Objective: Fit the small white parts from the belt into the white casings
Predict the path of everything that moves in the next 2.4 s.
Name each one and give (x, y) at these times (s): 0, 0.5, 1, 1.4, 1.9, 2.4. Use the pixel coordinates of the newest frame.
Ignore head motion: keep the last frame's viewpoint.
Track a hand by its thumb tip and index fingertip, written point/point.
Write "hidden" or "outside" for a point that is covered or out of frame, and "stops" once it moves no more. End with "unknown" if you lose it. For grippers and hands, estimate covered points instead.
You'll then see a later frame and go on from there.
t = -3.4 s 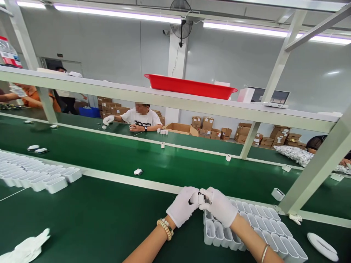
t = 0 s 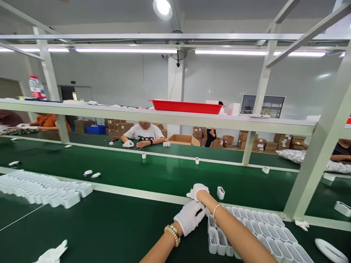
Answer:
small white part: hidden (201, 192) (203, 198) (206, 206) stops
left hand: (204, 211)/(205, 211) (201, 210)/(200, 200) (199, 209)/(201, 198) (199, 210)/(201, 200) (199, 211)/(202, 202) (199, 214)/(204, 204)

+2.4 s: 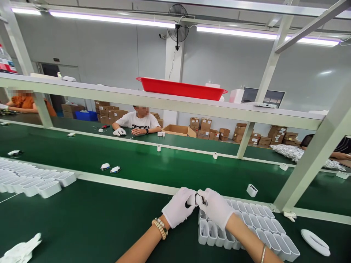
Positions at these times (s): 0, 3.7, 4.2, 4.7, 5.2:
white plastic casing: (192, 199) (247, 191) stops
white plastic casing: hidden (177, 218) (183, 222) (200, 216) (195, 211)
small white part: (115, 169) hidden hidden (204, 214) (201, 213)
left hand: (191, 204)/(197, 196) (195, 214)/(194, 202) (193, 207)/(194, 210) (192, 220)/(194, 211) (193, 217)/(194, 211)

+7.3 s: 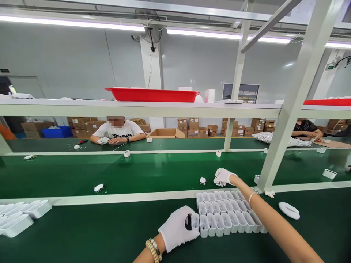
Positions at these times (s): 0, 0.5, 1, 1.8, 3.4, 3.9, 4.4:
white plastic casing: (219, 181) (248, 179) (306, 176) stops
white plastic casing: (195, 222) (191, 217) (185, 205) (185, 206) (192, 215) stops
small white part: (202, 180) (202, 180) (197, 184) (192, 203) (193, 213) stops
left hand: (195, 233)/(195, 223) (193, 226)/(191, 217) (188, 210)/(187, 198) (187, 209)/(188, 198) (193, 222)/(193, 206) stops
right hand: (208, 173)/(211, 175) (208, 174)/(209, 172) (196, 186)/(196, 183) (197, 209)/(201, 206) (191, 229)/(183, 196) (190, 223)/(181, 204) (193, 213)/(186, 212)

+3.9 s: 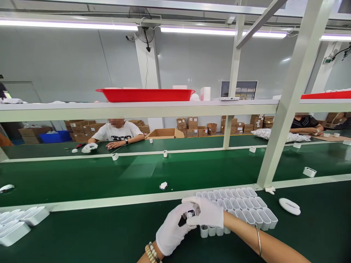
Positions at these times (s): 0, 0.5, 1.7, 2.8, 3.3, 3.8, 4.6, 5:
white plastic casing: (191, 215) (194, 216) (193, 216) hidden hidden (243, 175) stops
white plastic casing: (204, 231) (204, 231) (204, 231) (204, 231) (198, 227) (185, 211) (184, 218) (185, 218)
small white part: (163, 186) (163, 186) (163, 186) (163, 186) (179, 190) (197, 194) (193, 213) (193, 214)
left hand: (194, 222)/(192, 207) (192, 223)/(192, 206) (193, 222)/(194, 207) (200, 233)/(198, 216) (205, 233)/(202, 230) (194, 217)/(186, 202) (188, 220)/(191, 211) (189, 220)/(191, 210)
right hand: (190, 223)/(181, 204) (193, 213)/(185, 212) unknown

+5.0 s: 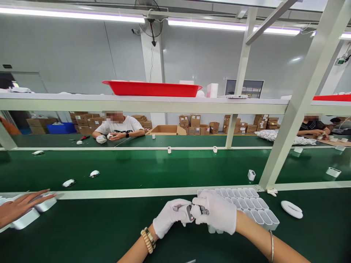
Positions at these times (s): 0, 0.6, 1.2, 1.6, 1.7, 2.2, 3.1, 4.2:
white plastic casing: (187, 214) (187, 215) (188, 216) (190, 209) (190, 211) (194, 222) (194, 221) hidden
small white part: (195, 211) (195, 213) (194, 215) (194, 207) (193, 209) (193, 221) (194, 217) hidden
left hand: (190, 217)/(192, 206) (190, 218)/(193, 208) (190, 218)/(193, 210) (193, 220)/(195, 200) (198, 226)/(197, 204) (200, 231)/(201, 207) (201, 228)/(199, 211) (195, 214)/(196, 197)
right hand: (196, 221)/(199, 215) (205, 219)/(202, 218) (193, 232)/(193, 215) (190, 223)/(186, 208) (190, 226)/(187, 208) (192, 241)/(187, 197) (190, 226)/(186, 203) unknown

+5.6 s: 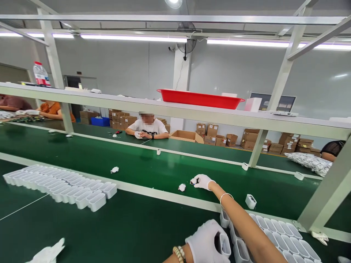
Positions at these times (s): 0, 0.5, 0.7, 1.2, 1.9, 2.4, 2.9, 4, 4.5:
white plastic casing: (224, 245) (219, 239) (216, 229) (214, 230) (215, 233) (212, 228) (213, 235) hidden (246, 196)
small white part: hidden hidden (224, 194) (241, 232) (241, 233) (236, 231) (237, 234) hidden hidden
left hand: outside/(224, 245) (221, 254)/(221, 236) (218, 239)/(220, 224) (219, 234)/(220, 220) (220, 238)/(221, 224) (216, 234)/(217, 218) (214, 238)/(217, 222) (215, 237)/(211, 212) (224, 228)/(224, 218)

